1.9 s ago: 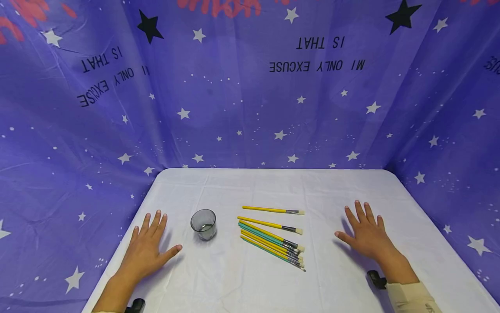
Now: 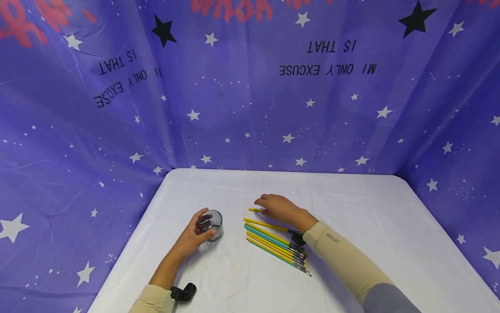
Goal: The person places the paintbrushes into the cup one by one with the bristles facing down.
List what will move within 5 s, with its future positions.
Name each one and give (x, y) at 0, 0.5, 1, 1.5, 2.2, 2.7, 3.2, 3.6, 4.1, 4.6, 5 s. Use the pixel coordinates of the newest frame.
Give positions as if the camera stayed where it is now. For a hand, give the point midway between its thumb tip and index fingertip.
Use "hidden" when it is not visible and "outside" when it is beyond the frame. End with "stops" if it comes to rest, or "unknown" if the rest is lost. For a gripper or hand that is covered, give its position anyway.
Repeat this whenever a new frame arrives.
yellow paintbrush: (261, 210) (261, 210) (254, 208) (250, 206) (253, 199) (272, 202) (261, 194) (249, 187) (240, 183) (228, 203) (222, 206)
right hand: (258, 210) (249, 209) (249, 214) (248, 208) (250, 200) (250, 189) (250, 172) (248, 162) (255, 157) (240, 179) (231, 183)

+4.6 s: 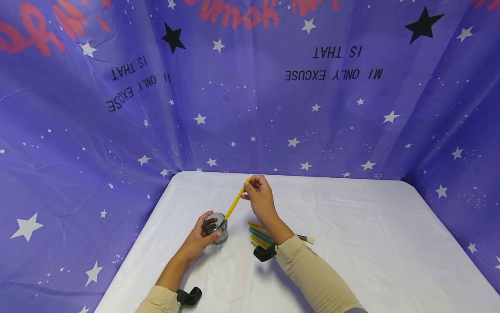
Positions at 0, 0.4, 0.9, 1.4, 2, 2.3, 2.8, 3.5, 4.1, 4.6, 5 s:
yellow paintbrush: (234, 206) (228, 208) (222, 208) stops
yellow paintbrush: (281, 232) (281, 232) (281, 232) (281, 232) (281, 232) (280, 231) (279, 230) (269, 217) (257, 213) (245, 198) (239, 188)
right hand: (246, 182) (236, 186) (232, 193) (245, 210) (256, 225) (257, 226) (257, 222) (253, 202) (249, 186) (249, 172) (249, 166)

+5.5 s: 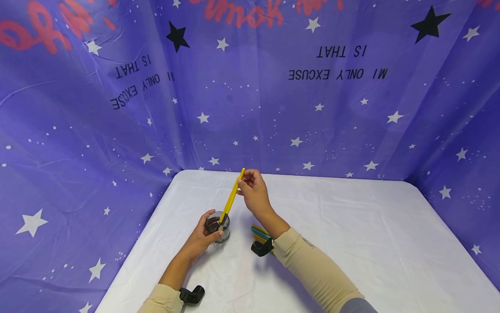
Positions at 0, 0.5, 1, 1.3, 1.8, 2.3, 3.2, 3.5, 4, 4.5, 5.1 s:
yellow paintbrush: (231, 199) (227, 206) stops
yellow paintbrush: (283, 241) (283, 241) (283, 241) (283, 241) (283, 241) (281, 241) (273, 226) (267, 217) (255, 207) (243, 190) (230, 199)
right hand: (240, 178) (232, 185) (232, 198) (241, 210) (253, 222) (257, 229) (254, 207) (253, 197) (250, 180) (250, 165) (236, 176)

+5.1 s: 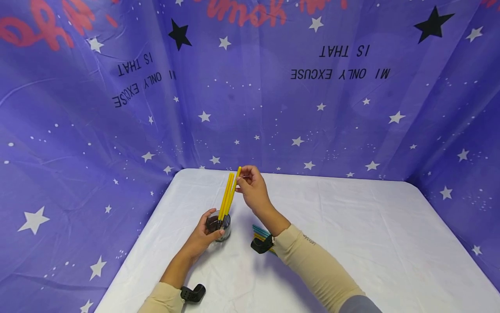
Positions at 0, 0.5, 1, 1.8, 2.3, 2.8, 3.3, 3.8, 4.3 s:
teal paintbrush: (262, 230) (262, 230) (262, 230) (262, 230) (280, 242) (279, 233) (270, 221) (257, 205) (247, 189)
right hand: (238, 175) (233, 182) (239, 196) (258, 227) (258, 228) (258, 219) (254, 200) (256, 177) (258, 166)

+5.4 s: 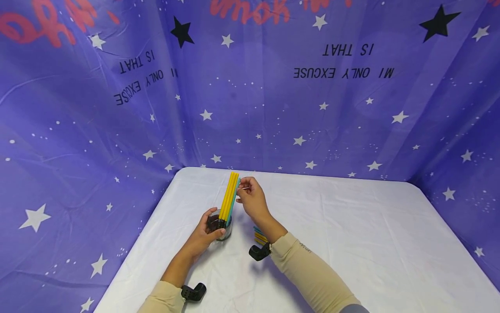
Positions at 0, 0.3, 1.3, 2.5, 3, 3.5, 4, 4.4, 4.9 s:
teal paintbrush: (281, 243) (281, 243) (281, 243) (281, 243) (264, 232) (283, 236) (271, 221) (257, 207) (245, 192)
right hand: (238, 186) (238, 194) (260, 230) (260, 230) (261, 230) (262, 219) (256, 199) (256, 180) (255, 172)

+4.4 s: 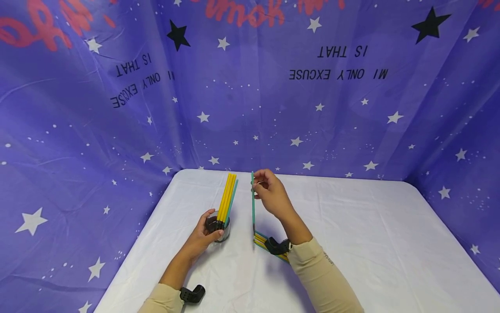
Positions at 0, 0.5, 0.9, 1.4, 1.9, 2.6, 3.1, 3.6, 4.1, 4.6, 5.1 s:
teal paintbrush: (253, 207) (242, 193) (234, 203) (230, 208) stops
thin teal paintbrush: (263, 237) (263, 237) (263, 237) (263, 237) (263, 237) (263, 237) (260, 233) (282, 236) (268, 221) (253, 206) (242, 191)
right hand: (253, 181) (252, 172) (242, 182) (235, 192) (243, 211) (260, 234) (260, 233) (261, 218) (259, 199) (258, 181) (252, 171)

